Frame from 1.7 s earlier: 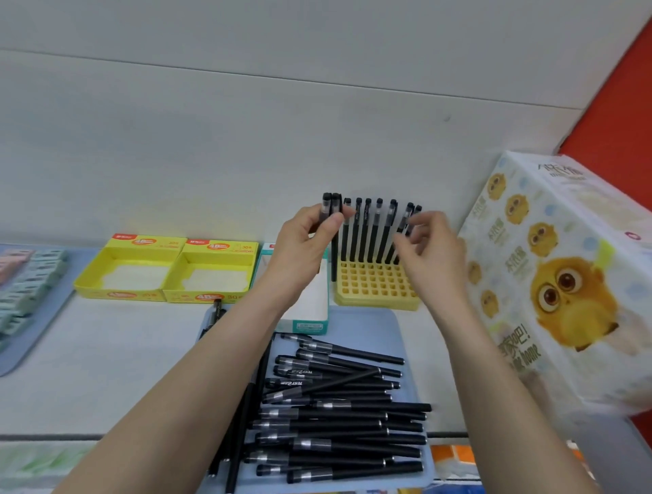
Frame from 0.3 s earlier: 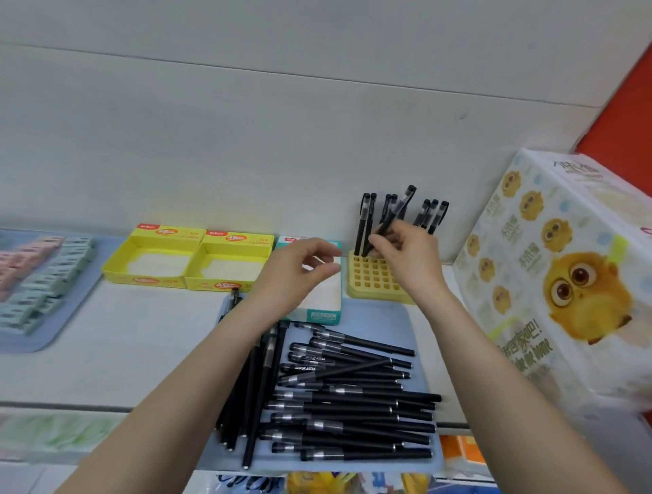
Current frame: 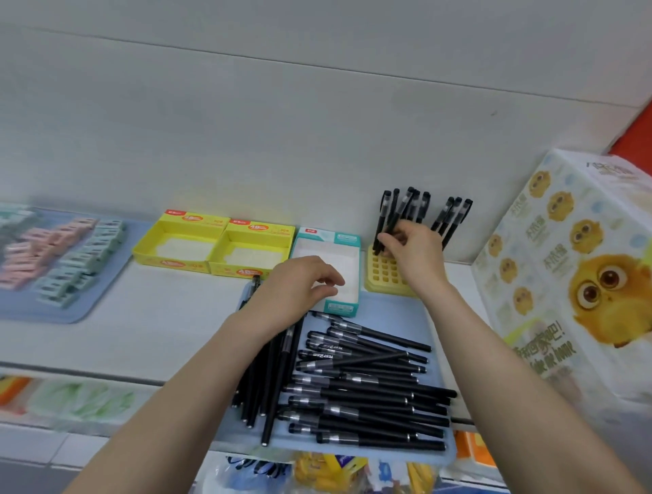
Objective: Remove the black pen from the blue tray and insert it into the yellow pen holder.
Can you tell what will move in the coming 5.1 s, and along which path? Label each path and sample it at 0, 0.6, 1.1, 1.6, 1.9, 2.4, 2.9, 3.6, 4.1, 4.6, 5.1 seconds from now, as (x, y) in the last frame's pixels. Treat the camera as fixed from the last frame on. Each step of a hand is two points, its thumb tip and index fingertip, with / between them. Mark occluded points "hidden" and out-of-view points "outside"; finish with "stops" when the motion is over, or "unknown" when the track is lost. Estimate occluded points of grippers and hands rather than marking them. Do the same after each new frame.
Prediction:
bunch of black pens: (363, 351) (363, 351) (354, 344) (351, 323) (379, 290) (387, 272) (345, 241) (338, 238) (321, 232) (347, 233) (327, 231)
black pen: (394, 220) (382, 230) hidden hidden hidden hidden hidden hidden hidden hidden hidden
black pen: hidden hidden hidden hidden hidden hidden hidden (448, 210) (395, 225) (392, 225) hidden
black pen: hidden hidden hidden hidden hidden hidden hidden hidden hidden (421, 222) (408, 222)
left hand: (337, 287)/(344, 281) (318, 300)/(327, 292) (311, 319)/(321, 297) (297, 294)/(312, 270) (291, 274)/(306, 252) (354, 275)/(353, 248) (369, 237)/(370, 238) (364, 230)/(358, 223) (344, 226)/(336, 216) (374, 228)/(362, 216) (354, 224)/(342, 211)
right hand: (381, 233)/(388, 245) (374, 248)/(384, 251) (362, 376)/(367, 335) (370, 355)/(361, 330) (384, 334)/(382, 310) (382, 313)/(381, 287) (345, 293)/(352, 261) (435, 223)/(430, 231) (386, 236)/(394, 254) (430, 196)/(429, 208) (412, 199)/(419, 215)

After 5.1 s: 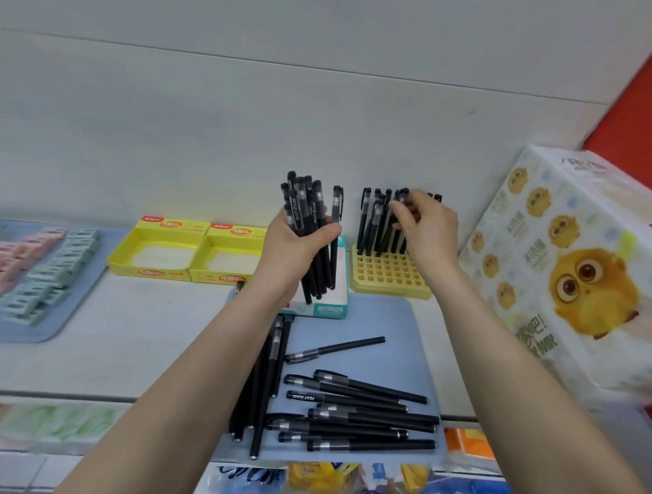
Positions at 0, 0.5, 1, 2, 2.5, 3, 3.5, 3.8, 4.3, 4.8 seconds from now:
bunch of black pens: (311, 234) (326, 237) (325, 238) (332, 239) (339, 238) (353, 241) (331, 237) (334, 233) (342, 236) (329, 236)
black pen: (335, 234) (353, 239) (406, 224) hidden hidden hidden hidden hidden hidden hidden
black pen: hidden hidden hidden hidden (363, 239) (379, 249) (429, 227) hidden hidden hidden
black pen: hidden hidden hidden hidden hidden hidden (350, 259) (367, 249) (447, 223) (434, 228)
left hand: (338, 226)/(324, 214) (353, 234)/(342, 218) (352, 231)/(340, 218) (358, 229)/(347, 216) (368, 229)/(359, 218) (383, 235)/(374, 220) (359, 222)/(348, 214) (367, 223)/(354, 213) (373, 218)/(359, 204) (358, 210)/(346, 204)
right hand: (394, 199)/(402, 215) (388, 193)/(383, 205) (423, 194)/(414, 204) (426, 198)/(433, 199) (417, 197)/(422, 202) (396, 199)/(391, 212) (444, 204)/(437, 212) (429, 199)/(436, 191) (444, 216)/(441, 227) (429, 228)/(439, 240)

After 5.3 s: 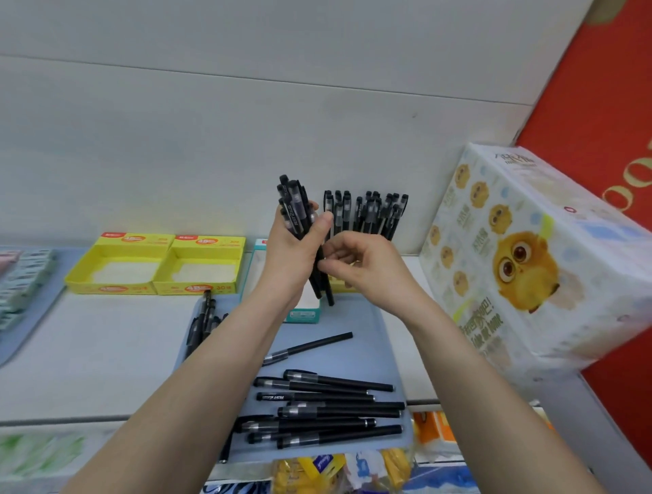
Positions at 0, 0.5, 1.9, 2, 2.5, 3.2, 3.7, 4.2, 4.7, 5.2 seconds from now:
bunch of black pens: (304, 232) (286, 233) (267, 239) (283, 240) (271, 240) (291, 234) (277, 238) (281, 240) (311, 241) (287, 236)
black pen: (323, 270) (403, 224) hidden hidden hidden hidden hidden hidden hidden hidden
black pen: hidden hidden (293, 245) (309, 246) (355, 227) hidden hidden hidden hidden hidden
black pen: hidden hidden hidden hidden hidden (344, 224) (351, 233) (357, 230) hidden hidden
black pen: hidden hidden hidden hidden hidden hidden hidden (307, 239) (350, 224) (364, 227)
left hand: (328, 213)/(315, 206) (301, 214)/(295, 213) (298, 227)/(286, 218) (315, 232)/(306, 224) (294, 216)/(298, 220) (319, 217)/(322, 206) (297, 216)/(301, 212) (307, 226)/(290, 219) (337, 229)/(338, 214) (295, 207)/(302, 224)
right hand: (319, 264)/(320, 258) (400, 228)/(405, 222) (337, 203)/(341, 197) (320, 205)/(319, 210) (359, 204)/(359, 212) (338, 229)/(337, 226) (354, 227)/(362, 240) (350, 240)/(358, 250) (356, 203)/(349, 194) (376, 204)/(368, 202)

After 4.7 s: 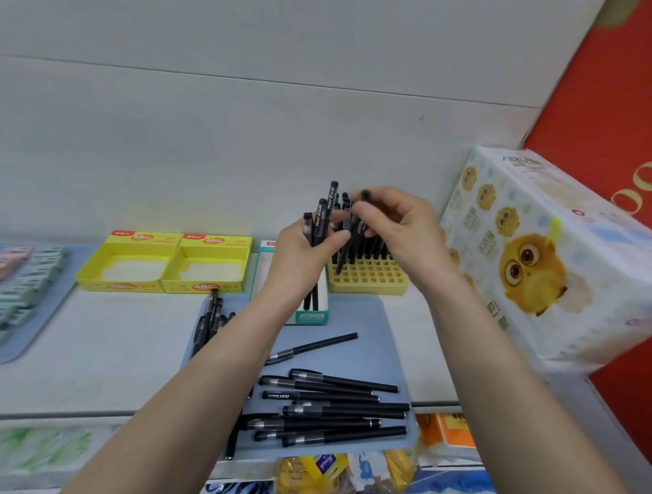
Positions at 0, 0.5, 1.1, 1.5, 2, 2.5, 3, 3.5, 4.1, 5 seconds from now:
bunch of black pens: (318, 242) (294, 237) (310, 239) (323, 246) (303, 242) (295, 237) (320, 241) (301, 254) (322, 253) (297, 249)
black pen: (357, 226) (370, 229) hidden hidden hidden hidden hidden hidden hidden hidden
black pen: hidden hidden (322, 232) (343, 249) (385, 230) (380, 234) hidden hidden hidden hidden
black pen: hidden hidden hidden hidden hidden (315, 230) (357, 220) (386, 234) hidden hidden
black pen: hidden hidden hidden hidden hidden hidden hidden hidden (330, 273) (417, 231)
left hand: (343, 231)/(345, 216) (302, 209)/(309, 225) (337, 218)/(336, 223) (360, 235)/(352, 245) (314, 203)/(328, 223) (313, 200)/(326, 200) (352, 221)/(356, 210) (318, 212)/(327, 210) (333, 204)/(343, 215) (305, 208)/(306, 218)
right hand: (362, 205)/(356, 196) (382, 206)/(374, 204) (376, 203)/(375, 189) (359, 227)/(351, 218) (397, 207)/(398, 210) (386, 218)/(387, 221) (356, 237)/(358, 243) (386, 237)/(393, 248) (332, 268)/(328, 267) (416, 230)/(412, 244)

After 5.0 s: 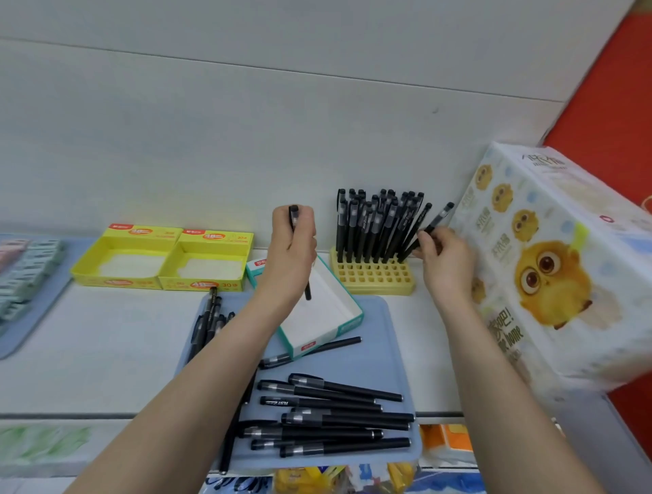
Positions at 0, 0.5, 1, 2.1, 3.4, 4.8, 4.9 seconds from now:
teal and white cardboard box: (311, 304) (311, 304) (311, 304) (303, 301) (269, 272) stops
bunch of black pens: (301, 250) (305, 249) (364, 228) hidden hidden hidden hidden
bunch of black pens: (331, 417) (331, 417) (331, 417) (331, 417) (312, 398) (316, 293) (310, 283)
left hand: (309, 205)/(310, 216) (302, 212)/(306, 220) (366, 215)/(377, 213) (276, 256)/(283, 231) (262, 351)/(251, 310) (347, 279)/(347, 283) (329, 265)/(339, 283)
right hand: (426, 229)/(422, 245) (418, 220)/(419, 239) (366, 253)/(368, 244) (343, 329)/(336, 317) (314, 433)/(322, 372) (301, 332)/(301, 318) (304, 330)/(310, 317)

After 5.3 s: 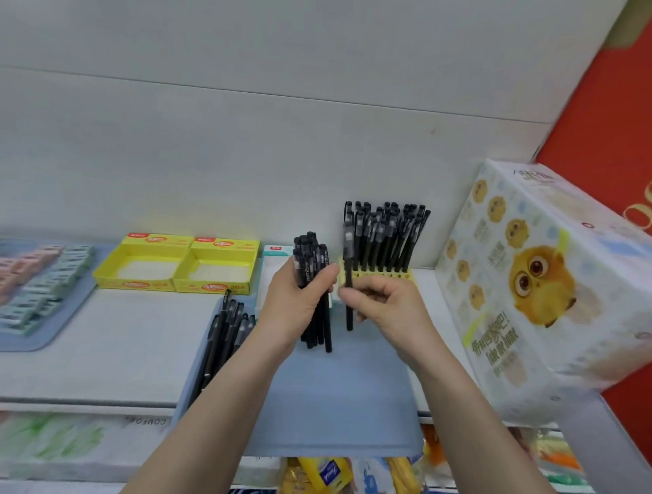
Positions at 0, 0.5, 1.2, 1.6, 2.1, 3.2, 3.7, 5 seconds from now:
bunch of black pens: (314, 285) (301, 283) (315, 280) (308, 285) (314, 287) (323, 293) (333, 293) (330, 293)
left hand: (336, 264)/(331, 268) (322, 265)/(319, 257) (338, 265)/(336, 253) (330, 265)/(322, 261) (339, 275)/(330, 267) (348, 281)/(340, 276) (359, 281)/(355, 267) (360, 280)/(353, 270)
right hand: (342, 292)/(342, 293) (349, 257)/(354, 264) (365, 264)/(364, 258) (369, 244)/(366, 245) (366, 249)/(369, 254) (383, 217)/(381, 225) (358, 264)/(358, 265) (386, 235)/(393, 247)

